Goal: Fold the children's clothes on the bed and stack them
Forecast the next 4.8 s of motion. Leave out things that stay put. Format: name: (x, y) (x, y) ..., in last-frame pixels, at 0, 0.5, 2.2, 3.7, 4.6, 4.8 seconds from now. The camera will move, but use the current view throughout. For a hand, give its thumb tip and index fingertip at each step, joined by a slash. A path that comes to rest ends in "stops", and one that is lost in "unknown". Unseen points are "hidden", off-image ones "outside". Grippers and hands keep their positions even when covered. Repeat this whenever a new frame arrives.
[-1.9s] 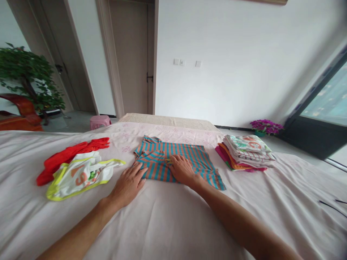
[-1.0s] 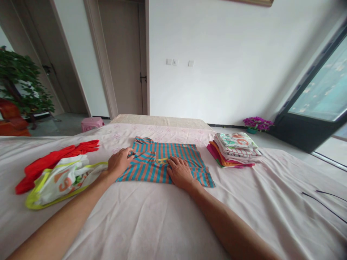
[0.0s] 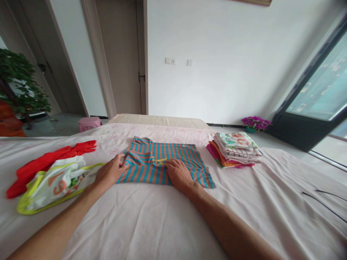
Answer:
left hand: (127, 164)/(124, 156) (125, 163)/(125, 156) (121, 176)/(120, 169) (146, 175)/(147, 162) (136, 167)/(135, 159) (136, 167)/(135, 160)
right hand: (168, 169)/(163, 164) (158, 168)/(159, 165) (181, 158)/(181, 154) (171, 170)/(169, 160) (187, 160)/(189, 154) (188, 160)/(188, 154)

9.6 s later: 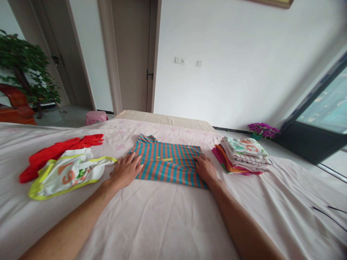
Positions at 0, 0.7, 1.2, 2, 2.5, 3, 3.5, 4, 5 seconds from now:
teal and orange striped shirt: (169, 162) (169, 163) (165, 162) (166, 164) (165, 165) (163, 167) stops
left hand: (141, 165)/(141, 157) (147, 168)/(150, 158) (142, 145)/(143, 142) (142, 156)/(144, 153) (150, 171)/(152, 167) (125, 154)/(129, 152) (126, 155)/(130, 154) (127, 152)/(130, 152) (129, 152)/(125, 154)
right hand: (198, 162)/(195, 159) (191, 165)/(191, 156) (191, 164)/(193, 156) (196, 162)/(194, 154) (196, 163)/(191, 157) (201, 160)/(197, 149) (192, 155)/(185, 149) (207, 149)/(203, 149) (201, 170)/(194, 168)

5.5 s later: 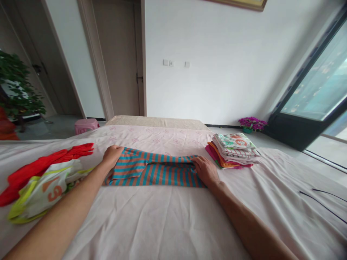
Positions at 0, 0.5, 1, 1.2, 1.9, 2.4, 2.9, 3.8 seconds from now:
left hand: (125, 151)/(125, 153) (126, 154)/(124, 149) (132, 172)/(133, 166) (125, 166)/(128, 164) (142, 161)/(145, 157) (139, 169)/(137, 158) (137, 170)/(135, 159) (114, 175)/(120, 175)
right hand: (195, 164)/(191, 163) (196, 163)/(192, 161) (197, 165)/(193, 162) (197, 164)/(194, 163) (201, 175)/(196, 175) (187, 159)/(182, 154) (186, 168)/(187, 159) (178, 172)/(178, 162)

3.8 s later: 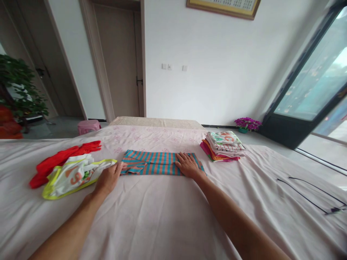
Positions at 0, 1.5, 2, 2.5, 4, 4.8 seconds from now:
teal and orange striped shirt: (159, 162) (160, 163) (154, 163) (146, 163) (147, 162) (149, 162)
left hand: (123, 164)/(127, 165) (137, 178)/(141, 168) stops
right hand: (176, 163)/(176, 156) (195, 161)/(199, 164) (182, 151)/(182, 151) (157, 151)/(156, 151) (157, 163)/(159, 166) (174, 158)/(178, 152)

